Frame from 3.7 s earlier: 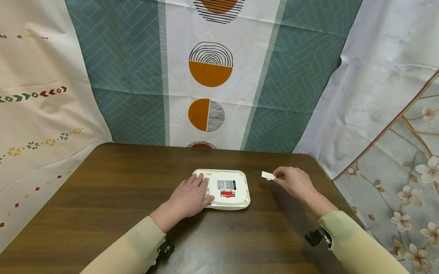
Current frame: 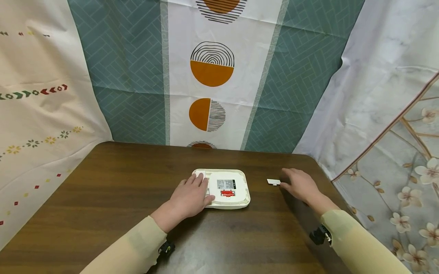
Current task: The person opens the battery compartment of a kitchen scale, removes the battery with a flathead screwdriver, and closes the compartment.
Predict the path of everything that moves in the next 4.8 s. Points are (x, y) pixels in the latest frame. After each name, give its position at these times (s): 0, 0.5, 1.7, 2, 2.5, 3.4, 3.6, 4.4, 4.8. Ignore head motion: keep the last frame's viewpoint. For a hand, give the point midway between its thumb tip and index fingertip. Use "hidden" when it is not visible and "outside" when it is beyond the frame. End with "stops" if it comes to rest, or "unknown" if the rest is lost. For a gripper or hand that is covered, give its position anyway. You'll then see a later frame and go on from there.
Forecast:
yellow-handled flathead screwdriver: (302, 193) (302, 193) (300, 192) (300, 191) (302, 189) (288, 168) (281, 165) (265, 166) (263, 165)
right hand: (280, 178) (288, 181) (301, 193) (304, 194) (308, 194) (291, 174) (283, 171) (261, 176) (259, 177)

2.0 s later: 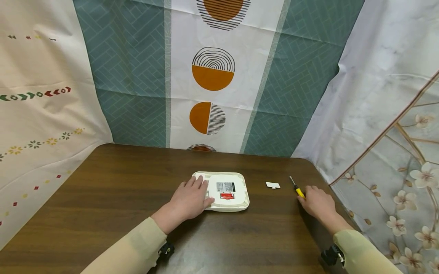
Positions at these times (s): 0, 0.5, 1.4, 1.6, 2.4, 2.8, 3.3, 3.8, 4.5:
yellow-handled flathead screwdriver: (299, 192) (301, 191) (285, 173) (278, 171) (257, 175) (255, 177) (255, 180) (253, 183) (252, 184)
right hand: (302, 197) (306, 197) (289, 177) (282, 174) (261, 178) (258, 180) (258, 180) (257, 183) (254, 183)

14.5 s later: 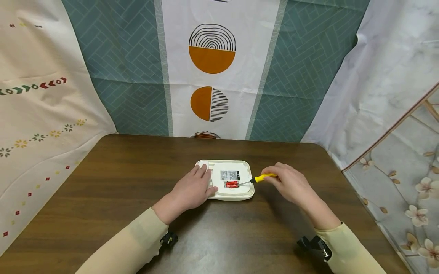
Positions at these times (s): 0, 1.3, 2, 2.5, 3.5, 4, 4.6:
yellow-handled flathead screwdriver: (259, 179) (267, 186) (277, 181) (287, 176) (308, 179) (310, 181) (311, 182)
right hand: (262, 179) (272, 190) (280, 187) (289, 183) (311, 185) (314, 188) (314, 191)

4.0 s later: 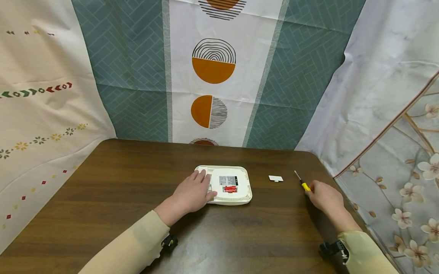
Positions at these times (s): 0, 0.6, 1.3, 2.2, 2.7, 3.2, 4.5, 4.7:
right hand: (308, 193) (309, 195) (306, 195) (292, 177) (275, 172) (259, 168) (236, 180) (234, 183)

